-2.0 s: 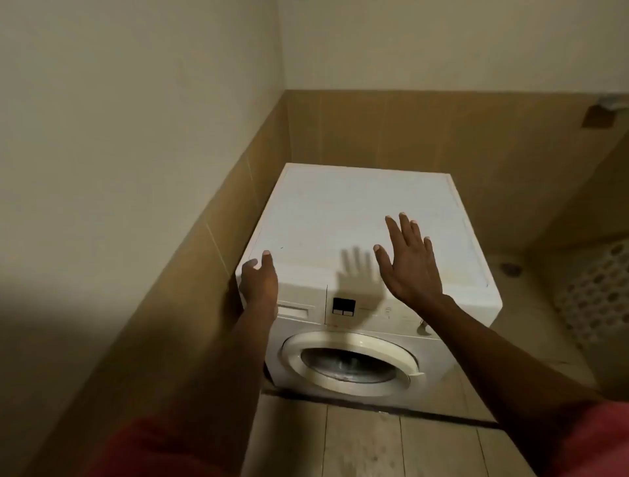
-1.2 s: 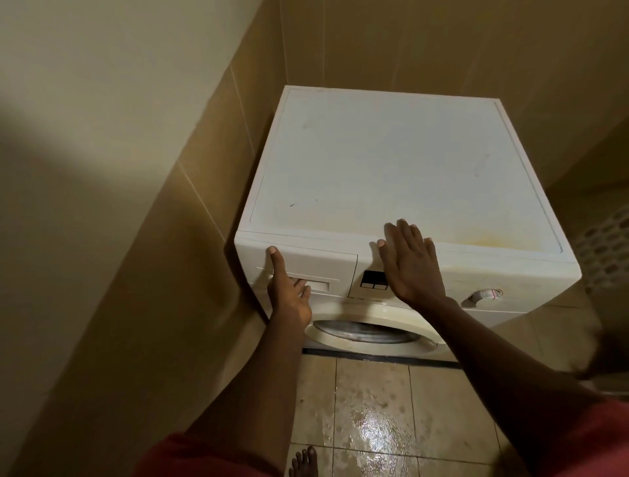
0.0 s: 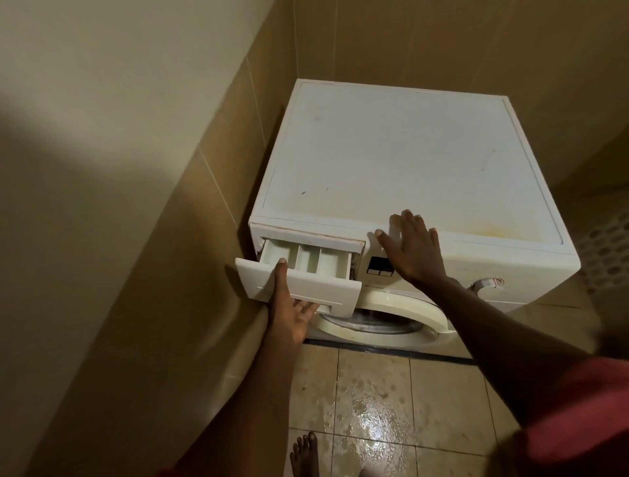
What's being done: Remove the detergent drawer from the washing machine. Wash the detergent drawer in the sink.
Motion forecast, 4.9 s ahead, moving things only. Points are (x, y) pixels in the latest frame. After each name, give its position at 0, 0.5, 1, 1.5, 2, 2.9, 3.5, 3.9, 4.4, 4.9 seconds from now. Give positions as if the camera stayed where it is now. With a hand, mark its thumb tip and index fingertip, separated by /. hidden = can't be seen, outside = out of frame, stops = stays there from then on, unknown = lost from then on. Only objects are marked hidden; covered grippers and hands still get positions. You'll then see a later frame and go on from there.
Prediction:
white detergent drawer with blue insert: (303, 272) (300, 283) (299, 285) (299, 286) (296, 287) (393, 346) outside hidden hidden hidden
left hand: (290, 266)/(291, 276) (283, 297)/(278, 304) (284, 305)/(274, 310) (283, 305)/(275, 311) (282, 310)/(275, 317) (371, 375)/(348, 360) outside unknown
right hand: (381, 230)/(393, 223) (338, 260)/(328, 246) (307, 280)/(308, 252) (304, 280)/(308, 253) (305, 285)/(306, 257) (465, 334)/(469, 305) outside unknown

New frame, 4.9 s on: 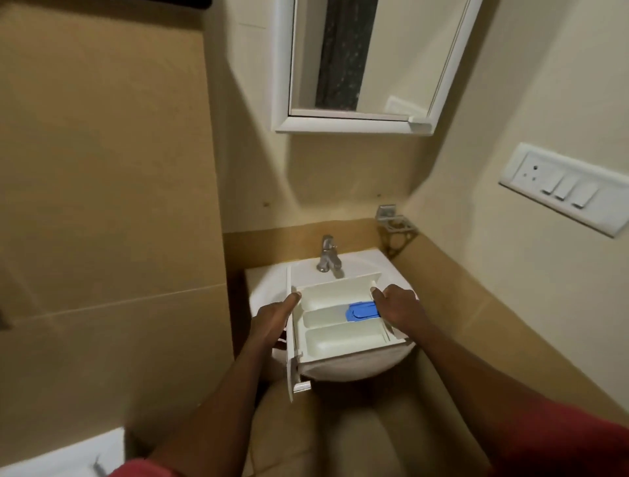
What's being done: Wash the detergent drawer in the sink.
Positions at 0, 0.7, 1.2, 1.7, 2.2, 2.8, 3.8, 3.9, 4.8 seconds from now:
white detergent drawer with blue insert: (339, 322) (349, 299) (356, 294) (356, 293) (353, 297) (349, 297) stops
left hand: (296, 292)/(298, 309) (322, 278)/(314, 292) (329, 290)/(318, 293) (333, 290)/(317, 295) (335, 292)/(313, 296) (332, 292)/(310, 296) (325, 297)/(309, 299) stops
right hand: (372, 286)/(384, 306) (371, 276)/(378, 291) (331, 242)/(336, 246) (341, 243)/(342, 249) (339, 247)/(340, 241) (350, 283)/(345, 287) (321, 299)/(321, 305) (330, 287)/(332, 296) (326, 295)/(328, 293)

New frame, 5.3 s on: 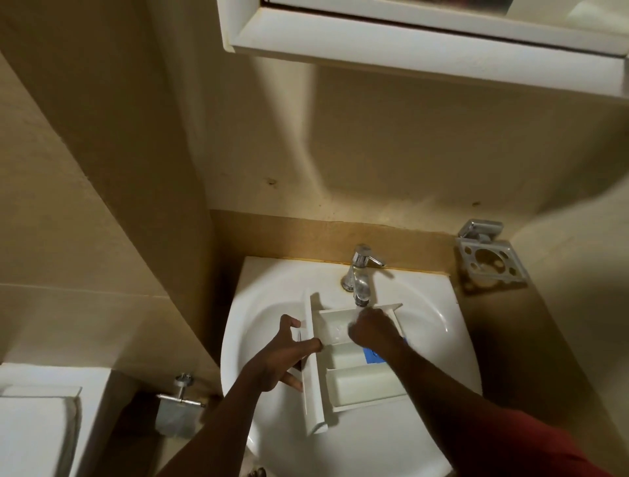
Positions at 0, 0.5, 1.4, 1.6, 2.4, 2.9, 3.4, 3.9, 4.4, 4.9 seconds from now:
white detergent drawer with blue insert: (357, 357) (353, 356) (356, 357) (356, 357) (354, 349) (345, 357) (336, 358) (354, 352) (370, 351) (374, 353)
left hand: (325, 347)/(306, 330) (318, 344)/(301, 325) (321, 345)/(305, 328) (323, 346)/(305, 327) (321, 336)/(297, 320) (316, 311)/(286, 297) (301, 308)/(280, 303) (314, 317)/(291, 302) (324, 325)/(319, 320) (327, 313)/(317, 313)
right hand: (357, 323)/(364, 320) (366, 324)/(368, 325) (320, 330)/(323, 333) (336, 334)/(333, 344) (382, 307)/(387, 298) (370, 315)/(375, 304) (358, 317)/(363, 314) (380, 307)/(383, 301) (403, 292)/(410, 285) (329, 340)/(333, 337)

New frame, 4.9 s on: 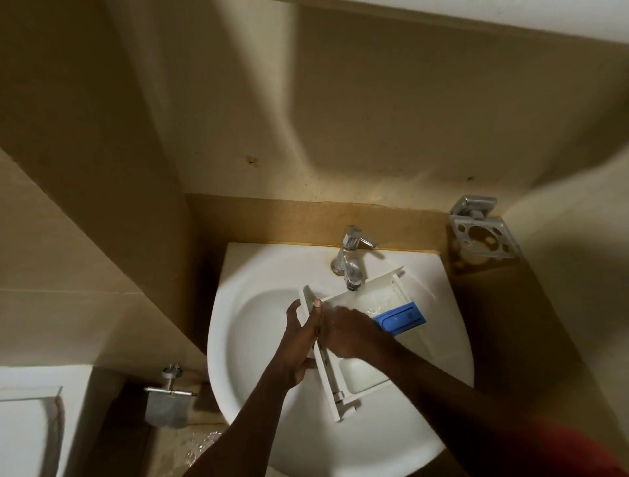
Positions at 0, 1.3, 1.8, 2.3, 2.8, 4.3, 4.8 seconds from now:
white detergent drawer with blue insert: (368, 336) (348, 375) (343, 365) (322, 328) (321, 314) (327, 327) (331, 326)
left hand: (319, 299)/(308, 299) (274, 293)/(273, 316) (312, 344)/(300, 333) (287, 327)/(279, 307) (289, 322)/(274, 293) (296, 329)/(285, 307) (295, 335)/(290, 311)
right hand: (321, 326)/(325, 322) (358, 315)/(353, 318) (338, 312)/(354, 302) (352, 298)/(357, 288) (340, 353)/(346, 315) (321, 331)/(329, 306) (354, 308)/(344, 287)

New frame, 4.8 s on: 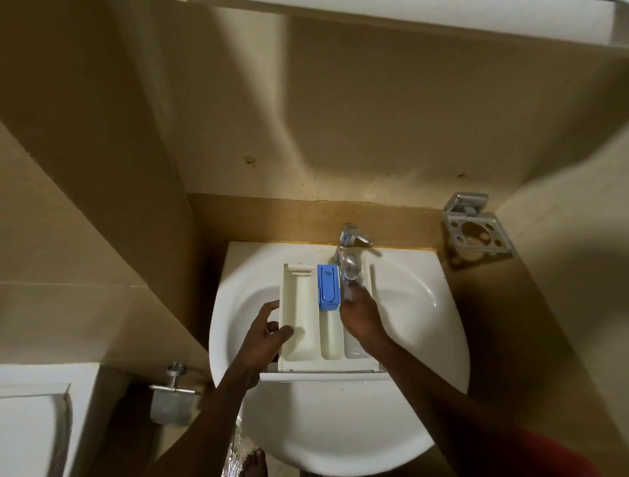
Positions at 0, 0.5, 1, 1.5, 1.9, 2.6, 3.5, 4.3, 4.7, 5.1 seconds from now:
white detergent drawer with blue insert: (328, 321) (331, 317) (333, 318) (333, 318) (330, 326) (337, 326) (342, 324) (348, 328) stops
left hand: (293, 329)/(288, 307) (296, 329)/(287, 307) (303, 333)/(295, 311) (306, 334)/(293, 308) (302, 333)/(282, 307) (308, 318)/(297, 316) (303, 308)/(291, 300) (303, 313)/(291, 293) (302, 314)/(292, 295) (305, 316)/(291, 287)
right hand: (350, 303)/(341, 283) (364, 303)/(349, 299) (367, 326)/(356, 312) (355, 321)/(341, 319) (337, 328)/(337, 326) (374, 323)/(375, 315) (376, 321)/(371, 309) (369, 305)/(356, 304) (370, 313)/(357, 310) (385, 321)/(370, 310)

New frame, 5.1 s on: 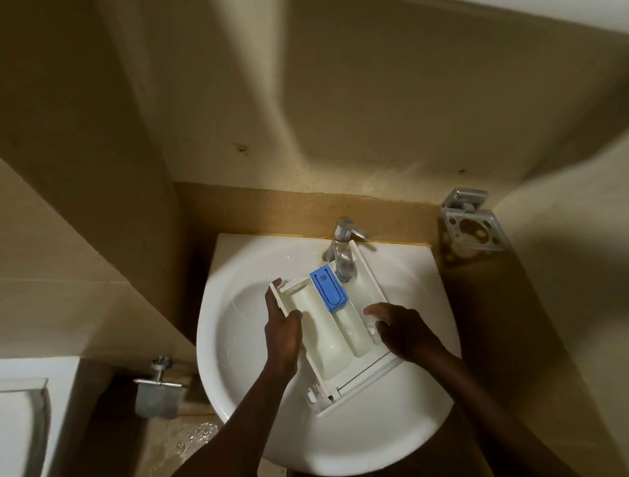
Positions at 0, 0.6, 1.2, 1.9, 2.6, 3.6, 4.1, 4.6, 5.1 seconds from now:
white detergent drawer with blue insert: (341, 326) (329, 321) (333, 320) (330, 323) (328, 322) (329, 322) (324, 323) (324, 329) (323, 329)
left hand: (297, 314)/(283, 283) (289, 292)/(281, 275) (286, 292)/(279, 271) (293, 286)/(274, 267) (287, 282)/(272, 266) (290, 285)/(277, 270) (286, 279)/(270, 261) stops
right hand: (379, 319)/(364, 307) (340, 317)/(333, 287) (319, 356)/(334, 366) (362, 297)/(353, 293) (355, 321)/(343, 304) (325, 351)/(321, 311) (346, 332)/(328, 319) (386, 259)/(379, 262) (360, 240)/(352, 250)

